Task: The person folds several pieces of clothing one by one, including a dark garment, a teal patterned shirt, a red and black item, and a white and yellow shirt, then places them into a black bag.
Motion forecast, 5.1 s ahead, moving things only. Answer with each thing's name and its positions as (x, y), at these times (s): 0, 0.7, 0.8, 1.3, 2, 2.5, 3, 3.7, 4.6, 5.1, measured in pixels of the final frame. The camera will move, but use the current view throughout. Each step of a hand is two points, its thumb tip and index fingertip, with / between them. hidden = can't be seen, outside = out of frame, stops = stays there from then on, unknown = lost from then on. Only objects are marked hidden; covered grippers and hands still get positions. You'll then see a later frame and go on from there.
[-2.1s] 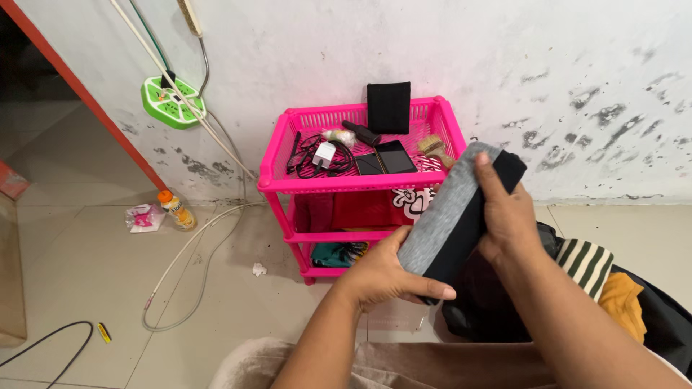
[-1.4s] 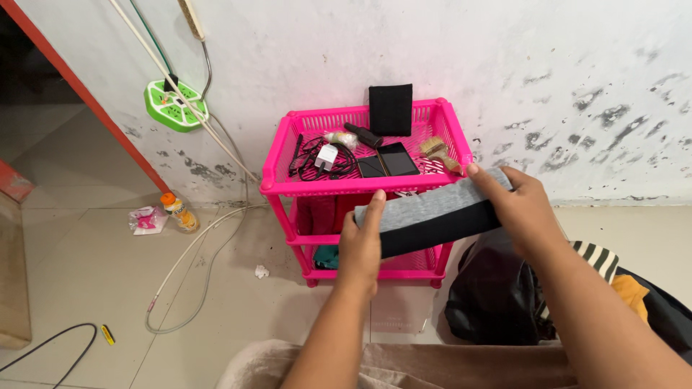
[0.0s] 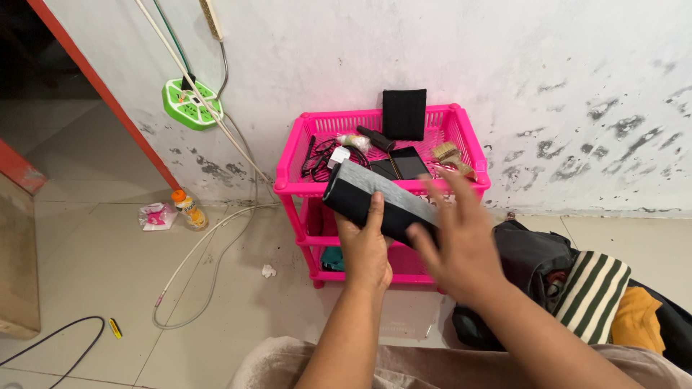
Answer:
rolled black and grey garment: (391, 210) (401, 228) (394, 232) (434, 258) (465, 235) (475, 211) (464, 208) (451, 229) (408, 238) (422, 230)
left hand: (377, 194)/(351, 177) (373, 187)/(374, 177) (364, 187)/(363, 183) (425, 207)/(415, 191) (457, 234)/(431, 232) (449, 223)/(431, 214) (478, 269)/(465, 204) (427, 217)/(399, 196) (383, 205)/(391, 195) (383, 207)/(394, 196)
right hand: (413, 229)/(432, 185) (397, 259)/(398, 214) (388, 264)/(388, 217) (436, 199)/(445, 191) (507, 174)/(489, 183) (477, 180)/(472, 181) (461, 193)/(456, 187) (453, 197)/(441, 198) (429, 215)/(446, 178) (427, 239)/(426, 212)

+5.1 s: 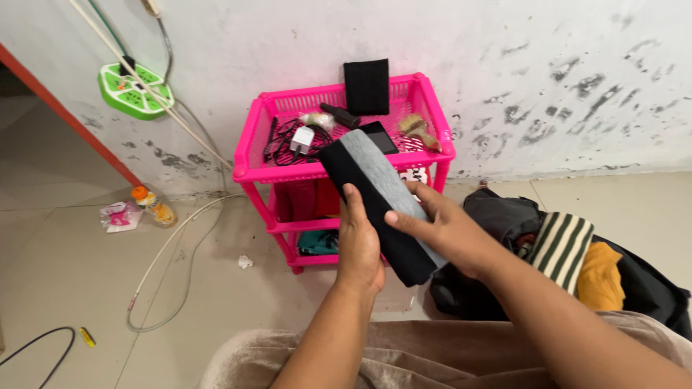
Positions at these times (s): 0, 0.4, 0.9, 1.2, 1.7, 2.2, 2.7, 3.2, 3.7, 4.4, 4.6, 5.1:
rolled black and grey garment: (385, 207) (463, 218) (623, 249) (598, 262) (593, 273) (588, 268) stops
left hand: (344, 188)/(358, 175) (401, 173)/(383, 159) (442, 176)/(435, 168) (444, 180)/(440, 172) (426, 181)/(430, 174) (346, 177)/(362, 171) (278, 192)/(296, 187) (259, 202)/(280, 196) (264, 205)/(279, 199) (263, 211)/(274, 209) (255, 207)/(265, 207) (252, 208)/(256, 210)
right hand: (391, 216)/(391, 189) (460, 228)/(455, 191) (609, 237)/(626, 241) (599, 250)/(597, 265) (591, 266)/(629, 234) (656, 148)/(588, 146) (537, 145)/(484, 149) (394, 184)/(371, 197) (345, 230)/(336, 240) (353, 236)/(352, 239) (360, 239)/(355, 237) (332, 242)/(335, 239)

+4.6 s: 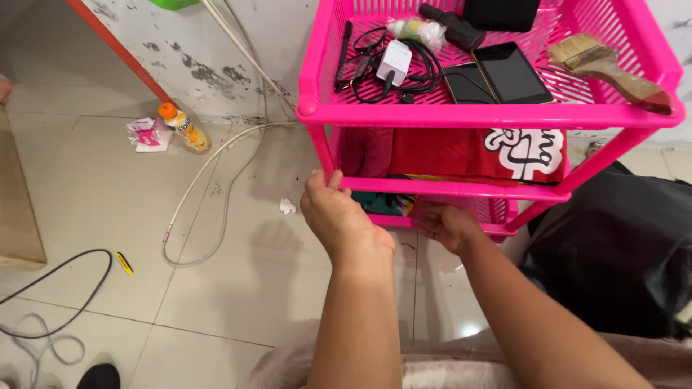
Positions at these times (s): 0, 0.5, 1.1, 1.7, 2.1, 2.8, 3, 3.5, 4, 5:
teal patterned shirt: (383, 203) (372, 202) (420, 222) outside hidden hidden hidden hidden hidden hidden
left hand: (313, 173)/(323, 168) (308, 172)/(308, 171) (302, 170)/(309, 162) (364, 186)/(369, 180) (397, 223)/(518, 171) (437, 199)/(515, 178) (482, 207)/(516, 183) (428, 206)/(356, 171) (666, 343)/outside (505, 213)/(511, 149)
right hand: (429, 209)/(421, 205) (388, 207)/(390, 201) (439, 209)/(433, 207) (594, 185)/(592, 184) outside/(660, 213) (639, 253)/(563, 252) (658, 247)/(581, 252) outside outside outside

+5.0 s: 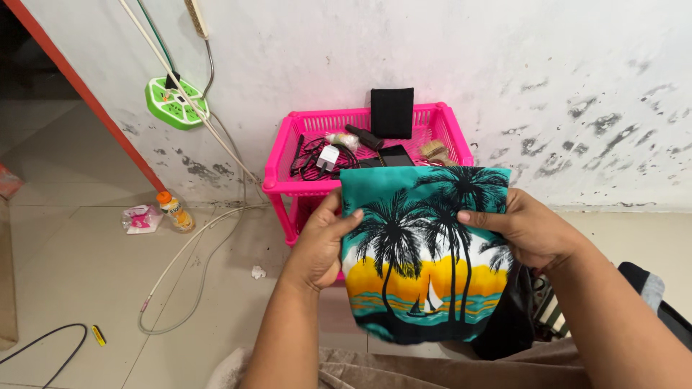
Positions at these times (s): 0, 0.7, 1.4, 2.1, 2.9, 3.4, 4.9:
teal patterned shirt: (425, 252) (439, 261) (388, 249) (400, 253) (426, 265) (419, 257) (420, 266)
left hand: (363, 213)/(366, 188) (408, 235)/(384, 188) (404, 256)/(391, 233) (406, 250)/(404, 228) (378, 225)/(379, 202) (375, 224)/(370, 202) (415, 267)/(400, 236)
right hand: (463, 217)/(454, 209) (463, 242)/(445, 248) (417, 265)/(408, 208) (422, 271)/(410, 225) (464, 221)/(460, 200) (458, 217)/(450, 203) (443, 252)/(427, 221)

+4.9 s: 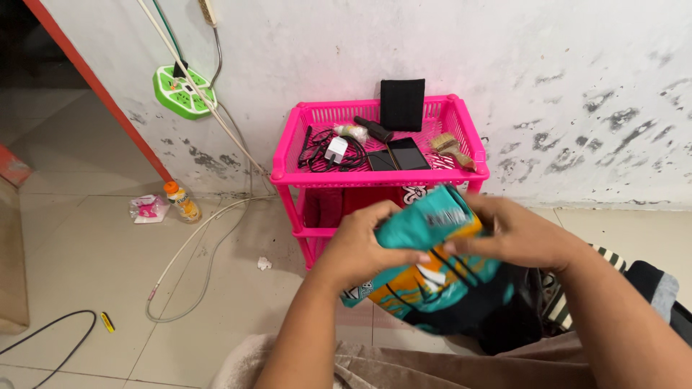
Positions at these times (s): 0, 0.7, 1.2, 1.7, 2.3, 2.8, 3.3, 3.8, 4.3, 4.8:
teal patterned shirt: (430, 259) (398, 250) (443, 235) (431, 242) (426, 225) (420, 212) (415, 212) (409, 203) (405, 201) (420, 206)
left hand: (426, 261)/(410, 229) (407, 264)/(403, 228) (391, 255)/(381, 228) (388, 211)/(383, 190) (373, 208)/(369, 185) (349, 185)/(370, 188) (367, 195)/(363, 181) (361, 195)/(350, 171) (365, 198)/(349, 169) (394, 205)/(381, 177)
right hand: (454, 246)/(438, 213) (425, 255)/(423, 180) (470, 199)/(466, 184) (472, 188)/(468, 179) (473, 197)/(472, 175) (478, 187)/(478, 180) (480, 193)/(469, 169) (495, 165)/(452, 174) (498, 166)/(495, 169) (495, 177)/(486, 188)

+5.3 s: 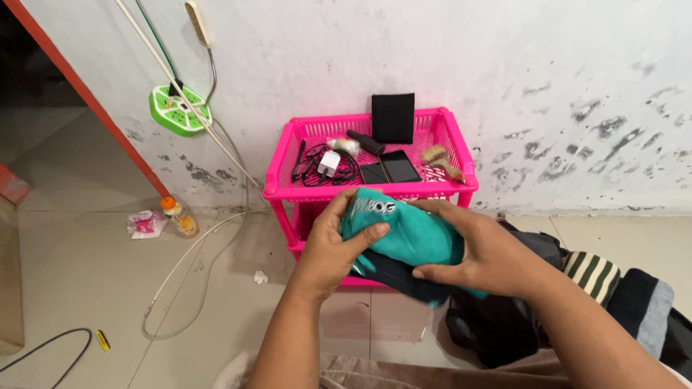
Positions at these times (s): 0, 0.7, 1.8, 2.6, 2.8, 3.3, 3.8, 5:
teal patterned shirt: (409, 246) (429, 224) (399, 240) (444, 281) (436, 277) (399, 247) (413, 251) (417, 252)
left hand: (386, 227)/(377, 198) (359, 215)/(347, 203) (358, 214)/(359, 205) (391, 262)/(399, 231) (383, 243)/(393, 226) (343, 214)/(351, 201) (323, 213)/(333, 224) (363, 233)/(365, 212)
right hand: (423, 277)/(414, 206) (427, 229)/(438, 201) (431, 219)/(414, 217) (458, 266)/(429, 220) (473, 214)/(436, 204) (450, 214)/(440, 204) (470, 214)/(486, 212) (461, 215)/(451, 202)

